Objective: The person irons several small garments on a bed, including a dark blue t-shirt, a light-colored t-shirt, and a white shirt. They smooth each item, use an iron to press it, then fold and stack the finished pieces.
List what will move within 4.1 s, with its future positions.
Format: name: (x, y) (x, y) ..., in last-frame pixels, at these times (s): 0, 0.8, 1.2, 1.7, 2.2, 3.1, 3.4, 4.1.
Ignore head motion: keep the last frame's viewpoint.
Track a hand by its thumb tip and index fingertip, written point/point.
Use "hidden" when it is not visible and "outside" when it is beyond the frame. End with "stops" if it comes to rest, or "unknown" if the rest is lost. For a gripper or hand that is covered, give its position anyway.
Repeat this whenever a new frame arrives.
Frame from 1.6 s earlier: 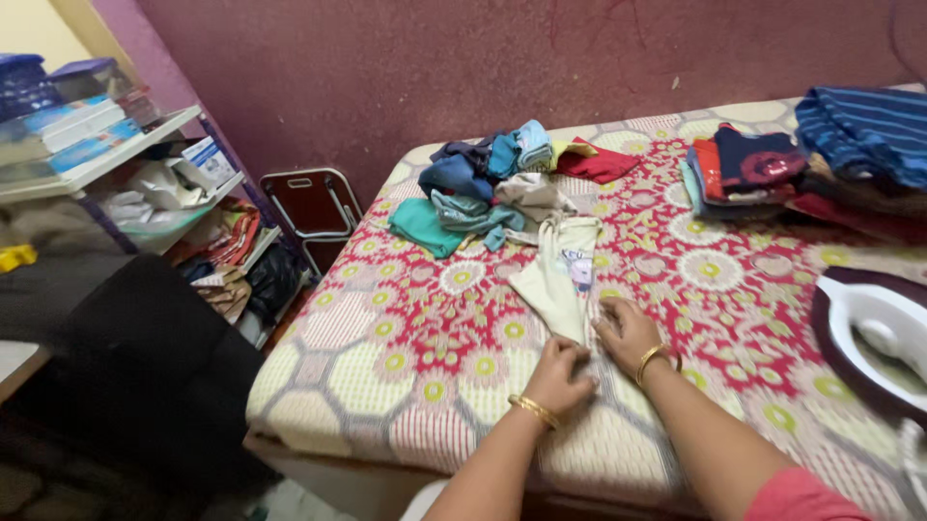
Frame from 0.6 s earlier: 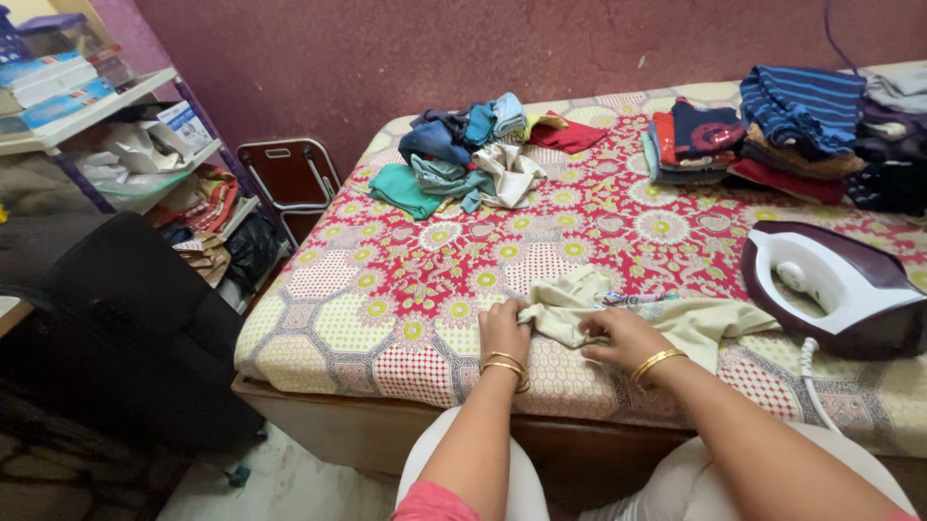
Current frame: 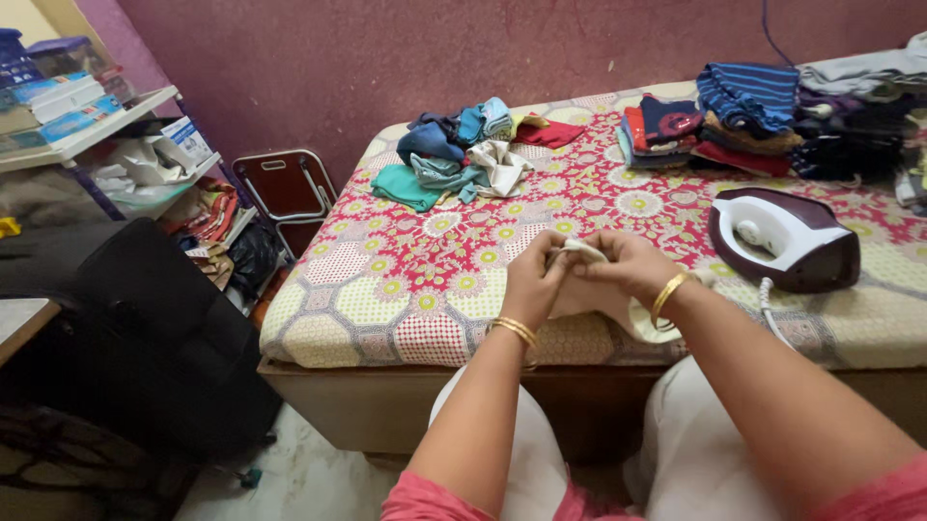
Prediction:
cream t-shirt with monkey print: (601, 292) (636, 259) (574, 188) (515, 261) (517, 262) (512, 243) (522, 229) (527, 234)
left hand: (569, 253)/(564, 246) (567, 259)/(572, 244) (519, 122)/(521, 120) (516, 308)/(514, 294) (524, 310)/(517, 278) (530, 282)/(514, 247) (534, 253)/(526, 219) (523, 257)/(530, 221)
right hand: (584, 273)/(580, 261) (653, 208)/(647, 199) (659, 128)/(666, 123) (605, 299)/(606, 294) (600, 301)/(608, 289) (592, 273)/(593, 262) (590, 261)/(594, 260) (611, 261)/(608, 251)

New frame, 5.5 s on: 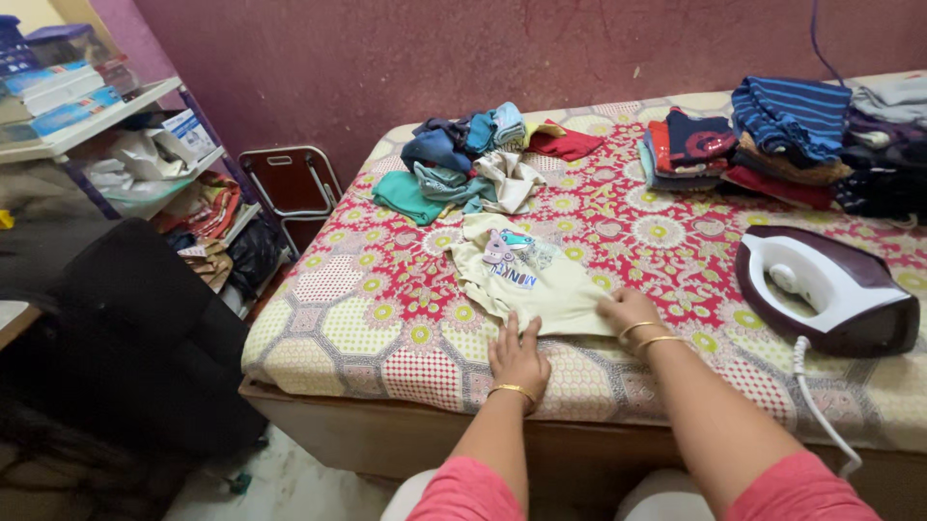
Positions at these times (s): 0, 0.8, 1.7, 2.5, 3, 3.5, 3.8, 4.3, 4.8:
cream t-shirt with monkey print: (524, 278) (527, 279) (534, 283) (517, 285) (522, 280) (531, 283) (529, 280) (507, 273) (542, 294)
purple and white iron: (823, 287) (823, 287) (825, 287) (607, 291) (622, 343) (726, 259) (728, 262) (717, 278) (717, 278)
left hand: (542, 357)/(536, 320) (549, 351)/(536, 314) (525, 320)/(487, 308) (518, 335)/(498, 310) (521, 333)/(497, 312) (520, 339)/(520, 314) (522, 337)/(530, 318) (483, 305)/(478, 294) (576, 268)/(576, 237)
right hand: (600, 308)/(604, 307) (617, 323)/(621, 287) (765, 296)/(774, 281) (612, 257)/(610, 255) (617, 319)/(619, 311) (725, 227)/(732, 226) (669, 287)/(683, 272) (546, 342)/(551, 337) (638, 306)/(641, 308)

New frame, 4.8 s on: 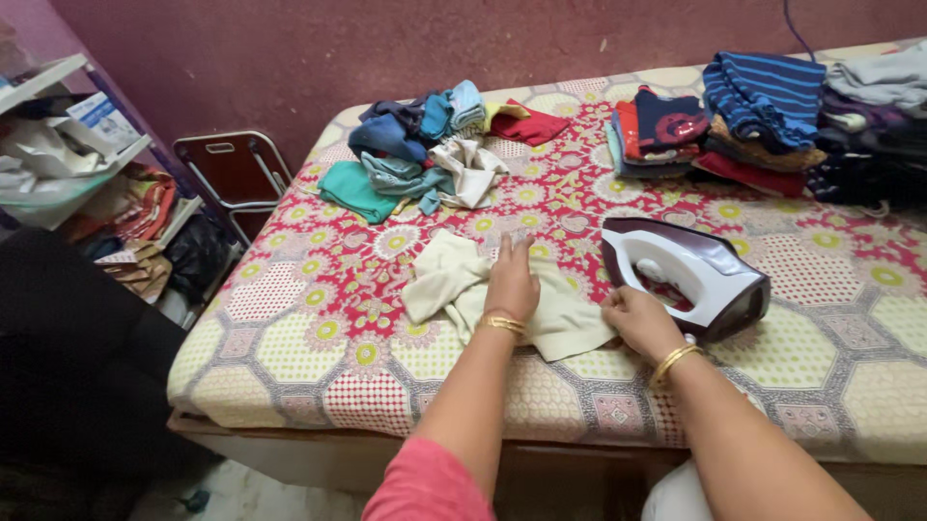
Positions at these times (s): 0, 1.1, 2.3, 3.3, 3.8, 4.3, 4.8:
cream t-shirt with monkey print: (500, 297) (497, 301) (515, 295) (513, 297) (546, 324) (558, 319) (470, 272)
purple and white iron: (685, 275) (624, 324) (687, 282) (708, 278) stops
left hand: (535, 267)/(533, 233) (514, 354)/(516, 341) (463, 321)/(460, 308) (549, 365)/(546, 368) (519, 315)/(510, 266) (510, 304)/(499, 297) (415, 229)/(416, 209)
right hand: (602, 305)/(605, 306) (636, 307)/(644, 285) (705, 244)/(704, 243) (551, 298)/(543, 293) (563, 333)/(531, 310) (594, 307)/(593, 301) (549, 316)/(550, 253)

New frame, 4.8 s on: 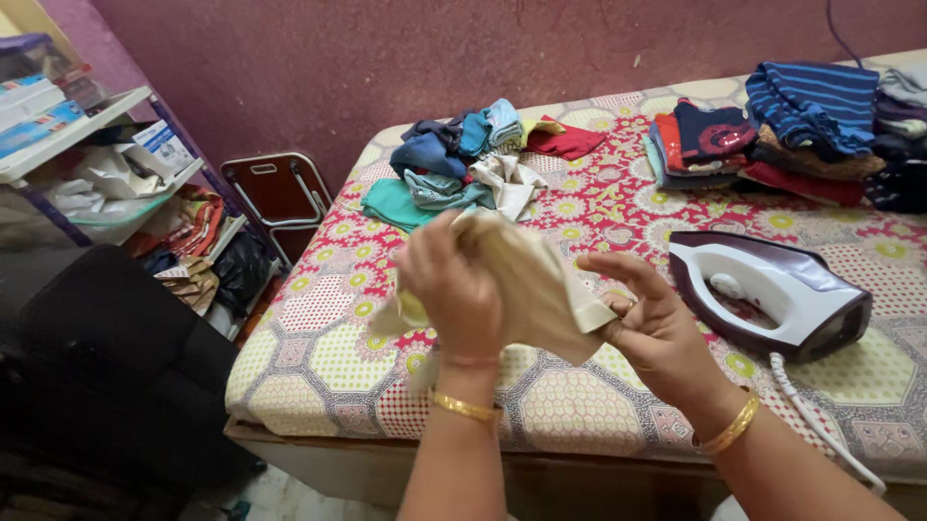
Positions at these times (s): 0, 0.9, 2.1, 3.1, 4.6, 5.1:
cream t-shirt with monkey print: (521, 287) (513, 357) (507, 358) (518, 352) (574, 211) (558, 289)
purple and white iron: (768, 292) (768, 292) (645, 312) (773, 288) (784, 288) (784, 288)
left hand: (466, 244)/(467, 225) (600, 362)/(601, 355) (556, 356)/(548, 336) (544, 345)/(548, 340) (531, 205)/(541, 184) (507, 318)/(503, 300)
right hand: (603, 330)/(602, 266) (644, 338)/(640, 323) (663, 276)/(658, 270) (788, 252)/(792, 251) (664, 272)/(667, 265) (632, 380)/(630, 370)

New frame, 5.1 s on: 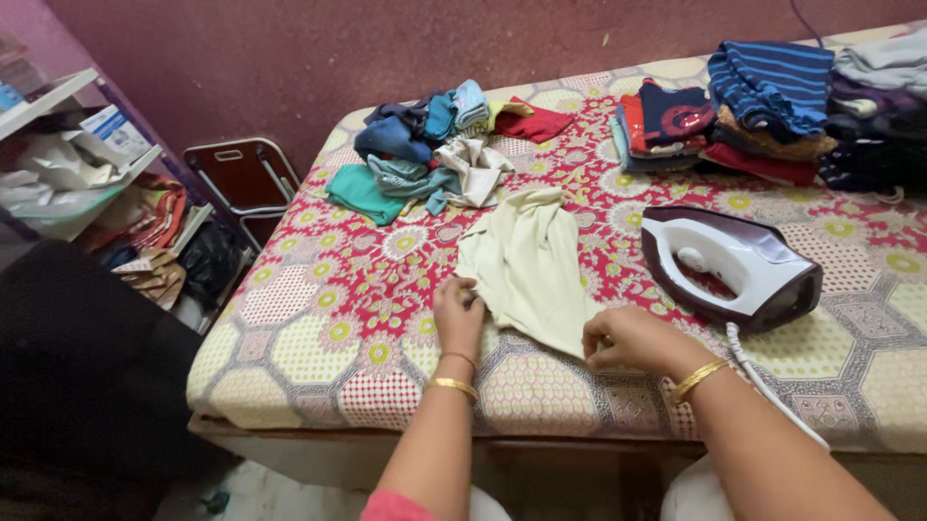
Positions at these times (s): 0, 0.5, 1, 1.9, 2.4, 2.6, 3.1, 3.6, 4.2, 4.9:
cream t-shirt with monkey print: (526, 272) (529, 277) (530, 272) (517, 262) (516, 261) (524, 272) (526, 270) (493, 260) (518, 266) (614, 304)
purple and white iron: (729, 265) (730, 267) (660, 334) (586, 338) (602, 348) (641, 325) (833, 258) (785, 285) stops
left hand: (477, 302)/(472, 284) (513, 330)/(488, 303) (505, 313)/(501, 313) (470, 307)/(464, 303) (469, 310)/(464, 308) (512, 326)/(503, 323) (536, 314)/(525, 305) (464, 293)/(457, 297) (457, 299)/(452, 294) (412, 258)/(412, 248)
right hand: (596, 359)/(595, 349) (679, 292)/(683, 269) (659, 317)/(658, 287) (579, 324)/(577, 302) (596, 320)/(592, 305) (648, 288)/(640, 270) (784, 274)/(785, 256) (533, 309)/(549, 256) (625, 249)/(624, 237) (801, 201)/(793, 184)

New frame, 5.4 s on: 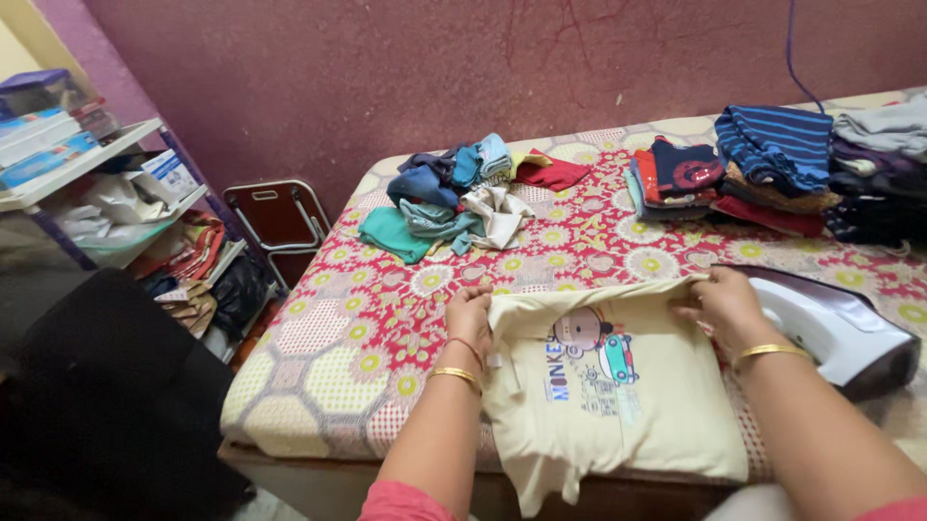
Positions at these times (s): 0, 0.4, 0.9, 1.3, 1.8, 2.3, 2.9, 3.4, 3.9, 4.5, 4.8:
cream t-shirt with monkey print: (601, 384) (579, 359) (577, 355) (577, 355) (579, 359) (590, 358) (579, 358) (591, 366) (580, 359) (591, 357) (590, 355)
left hand: (490, 295)/(489, 287) (504, 283)/(498, 274) (493, 277)/(482, 268) (517, 285)/(489, 286) (510, 270)/(510, 253) (526, 269)/(529, 264) (485, 394)/(469, 365) (505, 413)/(489, 372) (503, 425)/(488, 384) (496, 404)/(483, 387) (555, 511)/(527, 485)
right hand: (695, 287)/(688, 282) (658, 286)/(655, 279) (660, 286)/(666, 277) (606, 307)/(606, 290) (619, 306)/(628, 286) (617, 305)/(624, 284) (658, 367)/(653, 337) (707, 427)/(701, 413) (722, 412)/(710, 405) (745, 438)/(738, 427) (728, 437)/(722, 419)

